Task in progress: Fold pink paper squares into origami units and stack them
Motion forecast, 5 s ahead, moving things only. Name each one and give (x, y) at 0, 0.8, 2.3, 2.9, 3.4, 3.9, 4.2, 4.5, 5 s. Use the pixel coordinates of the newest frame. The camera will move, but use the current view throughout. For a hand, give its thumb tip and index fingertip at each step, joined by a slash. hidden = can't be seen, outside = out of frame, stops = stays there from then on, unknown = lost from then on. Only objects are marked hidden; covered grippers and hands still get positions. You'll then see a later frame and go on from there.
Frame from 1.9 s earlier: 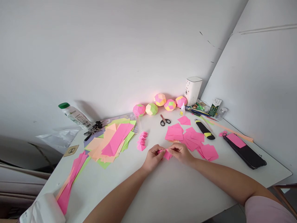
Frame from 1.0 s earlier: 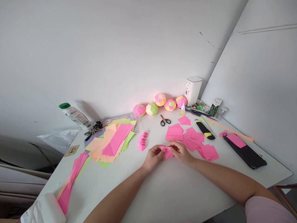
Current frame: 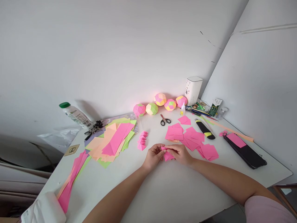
left hand: (166, 150)/(165, 146) (167, 150)/(165, 147) (165, 149)/(163, 151) (161, 145)/(160, 149) (167, 150)/(165, 153) (161, 145)/(160, 149) (161, 145)/(160, 149) (165, 149)/(163, 152) (159, 144)/(158, 148)
right hand: (168, 150)/(164, 148) (168, 150)/(163, 150) (168, 151)/(165, 151) (168, 150)/(165, 150) (169, 153)/(169, 155) (172, 147)/(174, 149) (170, 147)/(171, 148) (168, 149)/(170, 153) (171, 145)/(173, 148)

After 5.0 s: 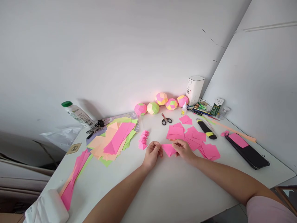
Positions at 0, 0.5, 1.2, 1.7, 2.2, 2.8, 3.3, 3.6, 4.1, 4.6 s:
left hand: (161, 143)/(159, 147) (163, 144)/(160, 145) (167, 150)/(167, 142) (164, 146)/(163, 147) (167, 150)/(167, 145) (169, 151)/(171, 147) (170, 151)/(174, 150) (170, 151)/(175, 149) (169, 152)/(174, 149) (170, 152)/(175, 154)
right hand: (173, 144)/(175, 148) (171, 146)/(171, 146) (169, 149)/(168, 142) (169, 149)/(173, 152) (170, 147)/(172, 150) (170, 147)/(173, 149) (170, 148)/(169, 146) (170, 148)/(169, 148) (170, 148)/(171, 148) (170, 148)/(172, 149)

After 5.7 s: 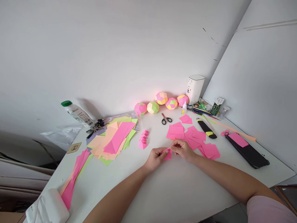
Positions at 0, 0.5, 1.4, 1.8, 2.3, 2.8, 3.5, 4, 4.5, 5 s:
left hand: (170, 152)/(171, 158) (169, 151)/(171, 155) (167, 148)/(167, 150) (167, 147)/(166, 151) (167, 147)/(163, 151) (167, 147)/(162, 151) (167, 147)/(165, 150) stops

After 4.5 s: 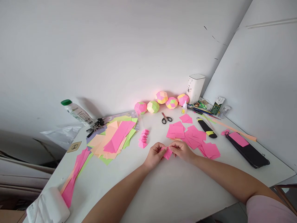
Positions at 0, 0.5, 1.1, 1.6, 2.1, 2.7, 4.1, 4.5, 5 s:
right hand: (170, 148)/(169, 151) (170, 148)/(171, 151) (173, 145)/(175, 147) (171, 145)/(173, 146) (171, 149)/(172, 152) (173, 147)/(175, 149) (170, 150)/(172, 153) (171, 149)/(173, 151) (172, 147)/(175, 149)

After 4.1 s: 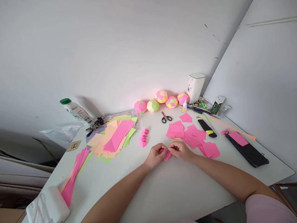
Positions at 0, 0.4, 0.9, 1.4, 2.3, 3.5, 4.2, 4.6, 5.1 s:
left hand: (168, 151)/(166, 152) (166, 147)/(164, 150) (163, 145)/(162, 147) (165, 144)/(164, 144) (166, 146)/(166, 147) (166, 145)/(165, 147) (166, 146)/(166, 147) (167, 147)/(167, 146) (167, 148)/(167, 145)
right hand: (170, 149)/(172, 152) (171, 148)/(173, 150) (172, 146)/(175, 149) (171, 144)/(172, 146) (170, 145)/(171, 148) (170, 146)/(171, 148) (170, 146)/(170, 148) (170, 146)/(168, 146) (169, 146)/(168, 147)

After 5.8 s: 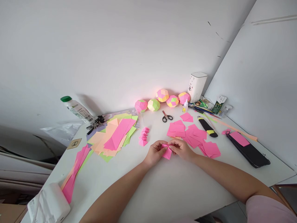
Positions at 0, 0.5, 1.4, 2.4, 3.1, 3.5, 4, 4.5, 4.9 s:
pink origami paper: (167, 152) (167, 152) (168, 152) (169, 151) (166, 144) (167, 145) stops
left hand: (168, 147)/(168, 145) (168, 147)/(167, 144) (167, 146)/(167, 148) (168, 146)/(168, 150) (166, 143)/(162, 142) (167, 145)/(161, 142) (167, 146)/(166, 143) stops
right hand: (169, 146)/(168, 146) (169, 146)/(167, 147) (169, 148)/(167, 149) (170, 145)/(171, 148) (170, 145)/(171, 149) (170, 145)/(172, 150) (170, 145)/(171, 150) (170, 145)/(168, 143) (170, 146)/(167, 144)

